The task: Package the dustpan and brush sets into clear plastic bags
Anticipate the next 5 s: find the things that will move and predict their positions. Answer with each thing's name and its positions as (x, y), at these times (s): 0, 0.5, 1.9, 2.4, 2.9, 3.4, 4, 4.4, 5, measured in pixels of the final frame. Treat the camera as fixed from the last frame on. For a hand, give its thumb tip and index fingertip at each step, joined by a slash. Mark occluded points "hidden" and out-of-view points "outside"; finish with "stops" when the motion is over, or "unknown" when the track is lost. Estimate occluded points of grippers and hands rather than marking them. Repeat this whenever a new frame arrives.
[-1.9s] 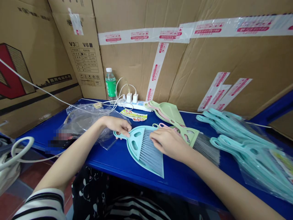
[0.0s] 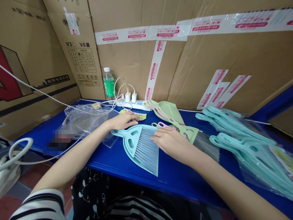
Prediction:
yellow printed label card: (137, 115) (137, 115) (135, 116) (142, 124) (146, 132) (146, 141) (155, 140) (161, 129) (154, 146)
left hand: (138, 123)/(139, 123) (141, 124)/(141, 122) (141, 124)/(141, 120) (140, 124)/(141, 130) (134, 131)/(141, 133) (142, 127)/(144, 130) (144, 130)/(148, 121) (144, 125)/(147, 120) (144, 134)/(149, 129)
right hand: (156, 140)/(155, 144) (157, 140)/(153, 144) (155, 140)/(155, 147) (161, 141)/(158, 148) (159, 130)/(152, 125) (151, 139)/(144, 133) (155, 141)/(144, 124) (161, 134)/(152, 135) (153, 149)/(147, 147)

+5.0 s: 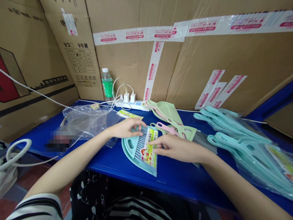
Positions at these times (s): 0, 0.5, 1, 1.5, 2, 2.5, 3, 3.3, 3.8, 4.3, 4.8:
left hand: (143, 135)/(147, 129) (141, 138)/(144, 131) (139, 138)/(144, 132) (139, 138)/(145, 137) (139, 137)/(144, 138) (139, 137)/(145, 137) (140, 135)/(145, 135) (140, 136)/(146, 136) (139, 134)/(143, 134) stops
right hand: (152, 149)/(146, 148) (146, 158)/(144, 135) (145, 156)/(144, 134) stops

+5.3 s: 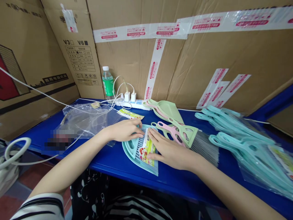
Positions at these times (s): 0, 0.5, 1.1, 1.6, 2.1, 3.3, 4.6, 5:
light blue dustpan and brush set: (139, 146) (139, 146) (141, 146) (142, 147) (142, 147) (139, 142) (146, 140) (145, 140)
yellow printed label card: (148, 147) (149, 148) (151, 148) (152, 149) (152, 149) (148, 144) (154, 142) (154, 142)
clear plastic bag: hidden hidden hidden hidden (88, 124) (88, 124) (94, 128) (102, 131)
left hand: (142, 137)/(144, 137) (133, 128)/(135, 127) (133, 130)/(135, 128) (133, 127)/(133, 128) (130, 123)/(126, 126) (135, 125)/(135, 127) (116, 123)/(117, 122) (116, 124)/(116, 128)
right hand: (144, 155)/(144, 132) (146, 156)/(145, 132) (150, 142)/(145, 132) (156, 132)/(155, 138) (156, 132)/(157, 137) (150, 133)/(153, 118) (152, 134)/(152, 121) (152, 134)/(152, 121)

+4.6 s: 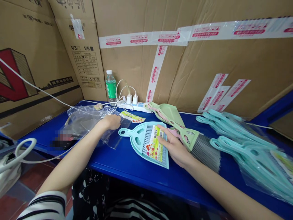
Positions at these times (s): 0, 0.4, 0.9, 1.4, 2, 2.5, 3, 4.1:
clear plastic bag: (97, 128) (105, 132) (109, 134) (112, 136) (119, 137) (122, 135) (122, 135) (127, 137)
left hand: (119, 125)/(119, 124) (119, 125)/(119, 129) (121, 125)/(122, 126) (123, 125)/(120, 130) (138, 126)/(133, 131) (139, 124)/(136, 128) (117, 123)/(118, 127) (121, 127)/(120, 129)

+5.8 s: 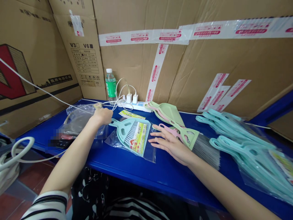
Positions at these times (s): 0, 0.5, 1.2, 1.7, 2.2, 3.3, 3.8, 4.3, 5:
light blue dustpan and brush set: (131, 134) (128, 134) (129, 134) (131, 136) (131, 136) (131, 136) (131, 136) (131, 136) (130, 140)
yellow printed label card: (139, 137) (136, 138) (137, 138) (138, 140) (138, 140) (137, 137) (136, 138) (136, 137) (132, 143)
clear plastic bag: (130, 137) (129, 137) (129, 138) (131, 139) (131, 140) (131, 139) (131, 139) (132, 139) (130, 145)
left hand: (109, 120)/(110, 120) (110, 122)/(113, 121) (121, 122)/(120, 126) (120, 122)/(121, 127) (121, 122)/(121, 127) (121, 122)/(123, 127) (121, 122)/(122, 127) (118, 124)/(123, 126) (121, 126)/(132, 127)
right hand: (154, 137)/(150, 125) (154, 137)/(150, 128) (152, 141)/(144, 135) (152, 145)/(141, 140) (152, 145)/(142, 141) (144, 155)/(136, 141) (150, 147)/(142, 139) (161, 139)/(150, 139) (154, 147)/(150, 154)

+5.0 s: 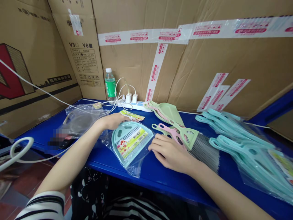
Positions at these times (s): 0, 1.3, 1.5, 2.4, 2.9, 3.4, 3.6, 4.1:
right hand: (153, 147)/(150, 154) (157, 143)/(148, 139) (157, 143)/(146, 138) (159, 150)/(146, 146) (159, 150)/(151, 151) stops

